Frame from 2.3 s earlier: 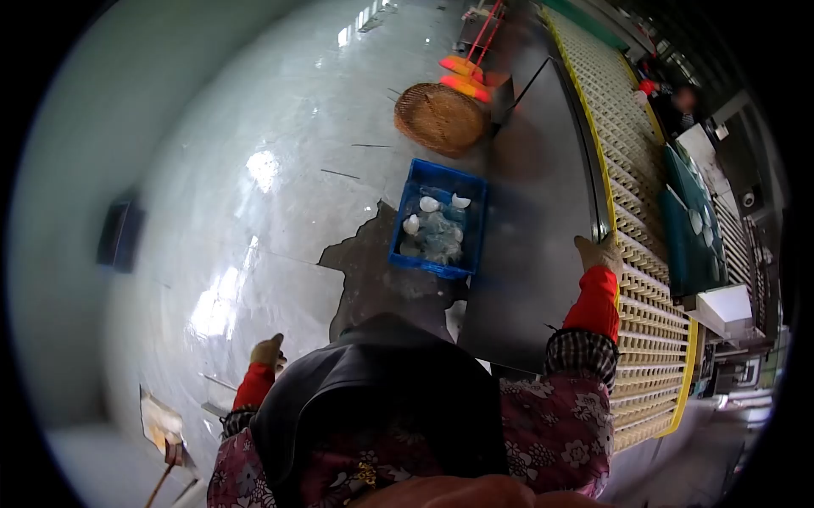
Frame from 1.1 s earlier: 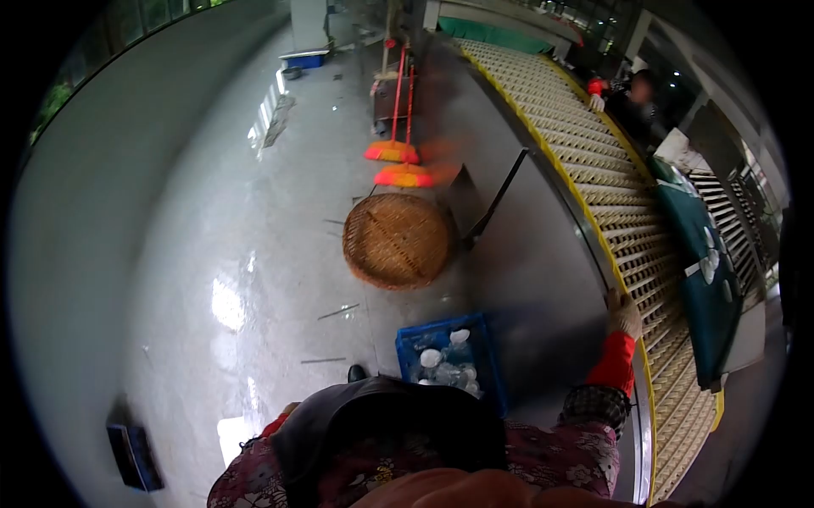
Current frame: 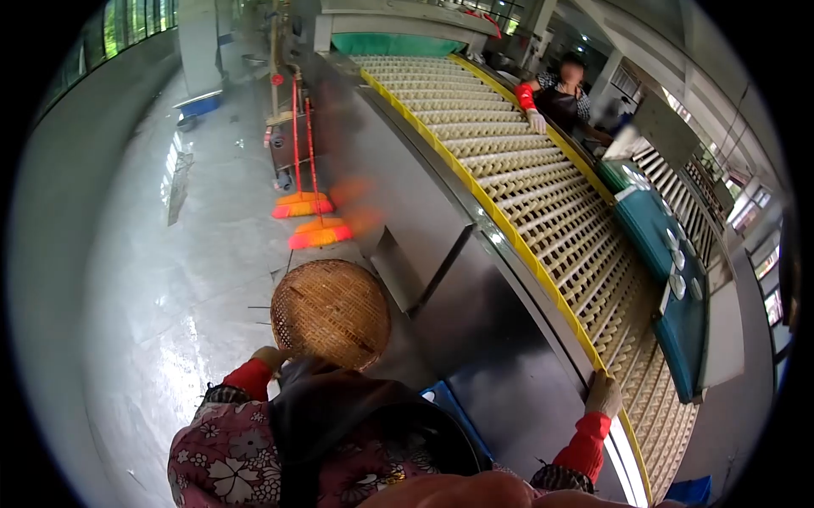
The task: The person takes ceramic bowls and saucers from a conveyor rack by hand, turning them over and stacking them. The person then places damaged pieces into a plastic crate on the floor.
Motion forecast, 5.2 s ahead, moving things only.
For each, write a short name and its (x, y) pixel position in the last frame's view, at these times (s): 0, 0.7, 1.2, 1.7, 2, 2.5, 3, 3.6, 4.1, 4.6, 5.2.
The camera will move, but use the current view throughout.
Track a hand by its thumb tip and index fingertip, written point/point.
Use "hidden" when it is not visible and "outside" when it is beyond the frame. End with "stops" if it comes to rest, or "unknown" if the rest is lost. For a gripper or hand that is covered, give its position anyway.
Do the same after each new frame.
white ceramic bowl: hidden hidden hidden hidden hidden (616, 162) (616, 162) (616, 162) (616, 162) (611, 165) (537, 140)
left hand: (292, 353)/(283, 367) (309, 327)/(307, 326) (307, 317)/(302, 312) (405, 149)/(404, 137) (469, 130)/(477, 129) (508, 219)/(507, 214) (484, 177)/(478, 174) (516, 195)/(515, 193) (498, 202)/(502, 196) (505, 201)/(512, 186) (517, 216)/(507, 208)
right hand: (601, 369)/(600, 382) (605, 357)/(605, 372) (618, 382)/(612, 398) (560, 323)/(563, 343) (516, 272)/(518, 295) (495, 220)/(493, 237) (483, 191)/(478, 199) (495, 182)/(492, 193) (617, 298)/(631, 298) (602, 282)/(606, 289) (559, 232)/(563, 227)

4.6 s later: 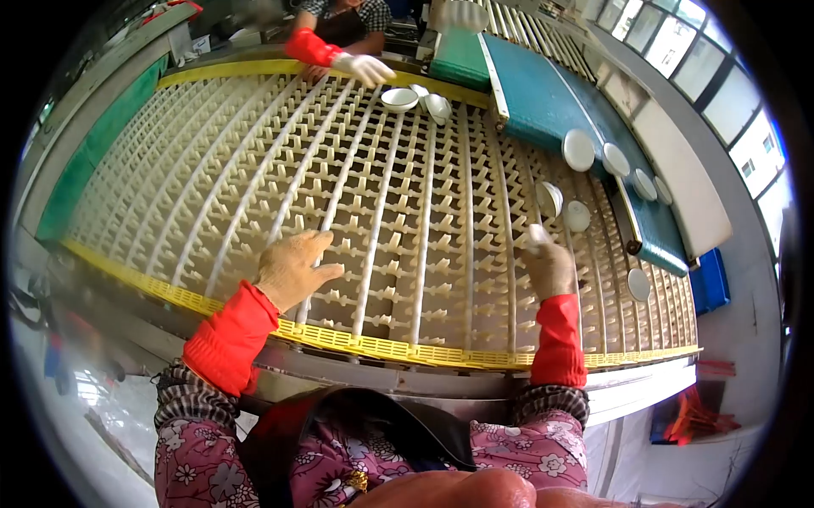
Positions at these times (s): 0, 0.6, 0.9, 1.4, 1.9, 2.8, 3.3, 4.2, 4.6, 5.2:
white ceramic bowl: (539, 237) (325, 250) (273, 224) hidden hidden hidden hidden (242, 202) stops
white ceramic bowl: (639, 284) (639, 284) (639, 284) (639, 284) (636, 305) (392, 205) (310, 208) (298, 185) stops
white ceramic bowl: hidden (627, 305) (627, 305) (627, 305) (627, 305) (627, 305) (627, 305) (550, 267) (445, 317) (404, 206)
left hand: (340, 273)/(330, 235) (368, 274)/(348, 266) (283, 201)/(276, 189) (319, 235)/(304, 208) (299, 221)/(280, 199) (287, 214)/(273, 196) (298, 226)/(288, 204) (417, 260)/(399, 212) (437, 287)/(442, 256) (406, 242)/(391, 235)
right hand: (522, 248)/(530, 248) (444, 275)/(443, 258) (459, 284)/(461, 272) (473, 282)/(476, 279) (622, 291)/(631, 292) (409, 201)/(408, 179) (522, 241)/(521, 231) (555, 268)/(555, 249) (446, 295)/(440, 281) (546, 227)/(550, 217)

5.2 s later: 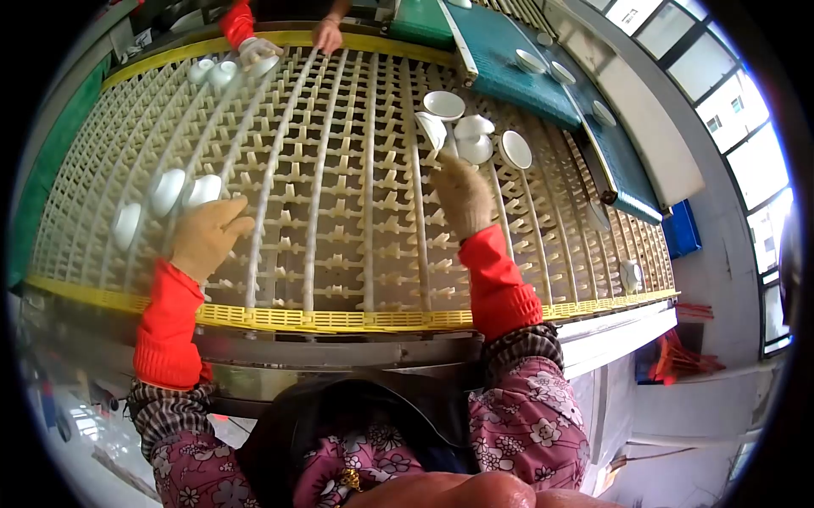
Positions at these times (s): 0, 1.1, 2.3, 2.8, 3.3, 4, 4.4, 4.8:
white ceramic bowl: (201, 193) (205, 167) (187, 159) stops
white ceramic bowl: (514, 150) (423, 199) (259, 171) (253, 171) (245, 175) (242, 155) stops
white ceramic bowl: hidden hidden hidden (406, 134) (302, 216) (301, 206) hidden hidden
white ceramic bowl: hidden hidden (551, 161) (551, 161) (551, 161) (526, 179) (344, 186) (344, 186)
left hand: (251, 221)/(237, 216) (213, 211)/(201, 176) (267, 218)/(250, 177) (264, 220)/(248, 182) (253, 223)/(235, 191) (313, 201)/(291, 168) (331, 225)/(324, 189) (319, 218)/(315, 177)
right hand: (434, 172)/(440, 160) (428, 212)/(431, 218) (457, 238)/(456, 208) (413, 135)/(404, 94) (509, 178)/(519, 157) (517, 192)/(522, 203) (448, 165)/(444, 158) (581, 241)/(590, 242)

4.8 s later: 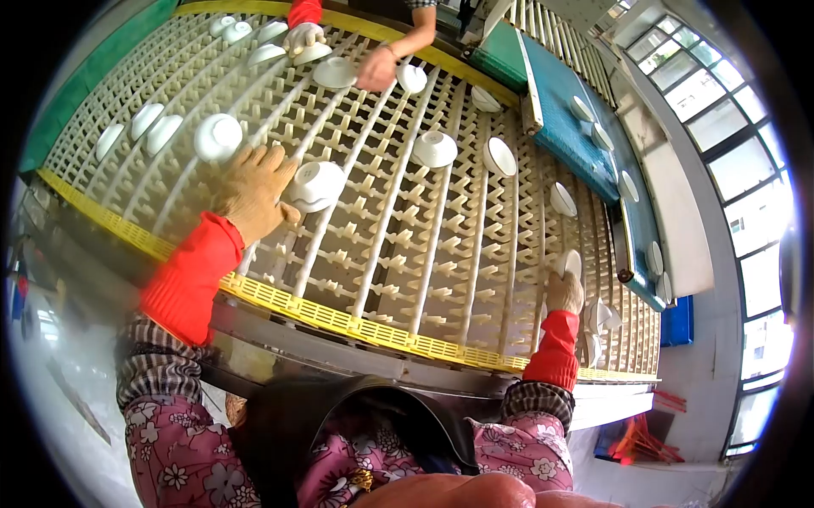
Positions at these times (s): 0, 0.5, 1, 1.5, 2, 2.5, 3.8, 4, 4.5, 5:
white ceramic bowl: (570, 265) (465, 193) (369, 178) stops
small white ceramic cup: hidden hidden hidden hidden hidden (458, 293) (396, 271) (377, 234) stops
white ceramic bowl: hidden hidden hidden hidden hidden (476, 225) (476, 225) (476, 225) (479, 209) (419, 176)
white ceramic bowl: hidden hidden (569, 193) (569, 193) (569, 193) (569, 193) (569, 193) (569, 193) (571, 188) (547, 211)
left hand: (290, 203)/(292, 161) (280, 200)/(290, 163) (270, 190)/(284, 153) (311, 204)/(310, 159) (418, 306)/(424, 274) (429, 296)/(429, 274) (406, 241)/(387, 255) (372, 232)/(354, 208) (485, 224)/(489, 186) (427, 202)/(429, 163)
right hand: (549, 270)/(559, 272) (467, 207)/(473, 189) (573, 268)/(592, 256) (588, 287)/(594, 290) (587, 288)/(598, 273) (527, 279)/(531, 249) (539, 223)/(536, 213) (570, 227)/(582, 217) (552, 199)/(556, 198) (547, 219)/(550, 205)

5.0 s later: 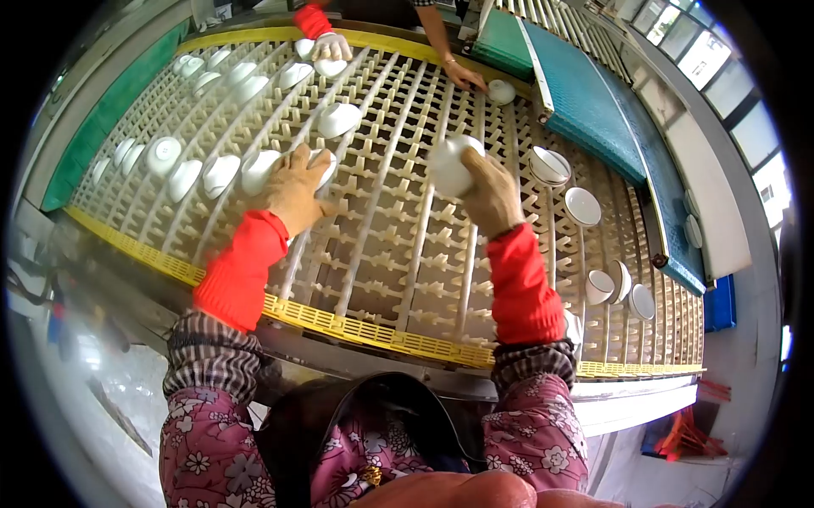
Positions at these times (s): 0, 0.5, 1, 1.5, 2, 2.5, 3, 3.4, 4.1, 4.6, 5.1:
white ceramic bowl: (454, 165) (359, 171) (359, 171) (359, 171) (364, 169) stops
white ceramic bowl: (549, 165) (549, 165) (539, 178) (373, 256) stops
white ceramic bowl: hidden hidden hidden (534, 177) (524, 178) (444, 198) stops
white ceramic bowl: (582, 206) (582, 206) (582, 206) (582, 206) (582, 206) (582, 206) (567, 213) (559, 216) (499, 232) stops
small white ceramic cup: (599, 287) (599, 287) (599, 287) (599, 287) (599, 287) (599, 287) (599, 287) (599, 287) (599, 287) (599, 287) (582, 295)
left hand: (329, 190)/(324, 151) (327, 205)/(320, 158) (327, 206)/(318, 159) (328, 205)/(317, 159) (371, 205)/(348, 180) (397, 229)/(379, 209) (399, 228)/(385, 212) (402, 236)/(384, 212) (395, 229)/(380, 204) (399, 230)/(388, 216) (554, 336)/(564, 332)
right hand: (458, 174)/(453, 156) (511, 160)/(533, 139) (516, 195)/(522, 197) (460, 186)/(466, 171) (504, 192)/(517, 197) (532, 191)/(545, 177) (547, 222)/(557, 223) (544, 224)/(550, 228) (566, 221)/(570, 205) (593, 272)/(609, 257) (609, 274)/(616, 249)

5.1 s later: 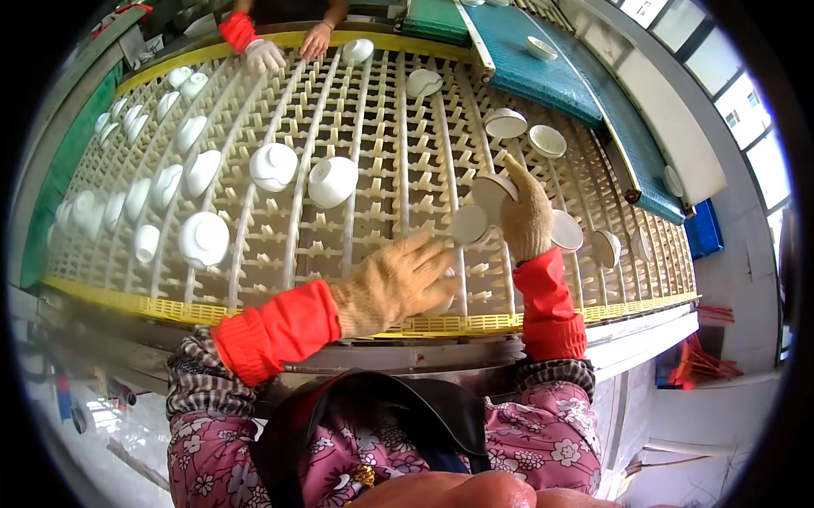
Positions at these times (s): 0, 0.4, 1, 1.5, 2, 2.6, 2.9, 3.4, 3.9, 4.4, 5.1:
white ceramic bowl: (493, 197) (378, 207) (368, 241) stops
broken white ceramic bowl: (439, 292) (425, 275) (401, 244) (278, 232) (276, 233) (267, 241) stops
small white ceramic cup: (469, 225) (460, 233) (443, 246) (443, 246) (443, 246) (448, 245) hidden hidden hidden hidden hidden
white ceramic bowl: (563, 230) (563, 230) (552, 221) (433, 207) (382, 218) stops
white ceramic bowl: (605, 248) (605, 248) (605, 248) (605, 248) (605, 248) (610, 242) (604, 240) (564, 149) (449, 150) stops
white ceramic bowl: hidden hidden hidden hidden hidden (658, 196) (658, 196) (658, 196) (658, 196) (658, 196) (615, 182)
left hand: (435, 285)/(448, 277) (434, 292)/(450, 280) (403, 216)/(425, 198) (294, 266)/(270, 226) (299, 238)/(267, 200) (438, 280)/(446, 235) (449, 276)/(455, 248) (447, 265)/(448, 243) (449, 264)/(454, 231) (454, 259)/(457, 229) (467, 256)/(459, 225)
right hand: (510, 192)/(507, 158) (408, 223)/(403, 186) (538, 219)/(549, 222) (444, 197)/(441, 168) (565, 228)/(584, 207) (609, 230)/(624, 219) (609, 240)/(611, 233) (566, 141)/(582, 119) (542, 174)/(551, 157) (549, 160)/(552, 163) (507, 163)/(513, 161)

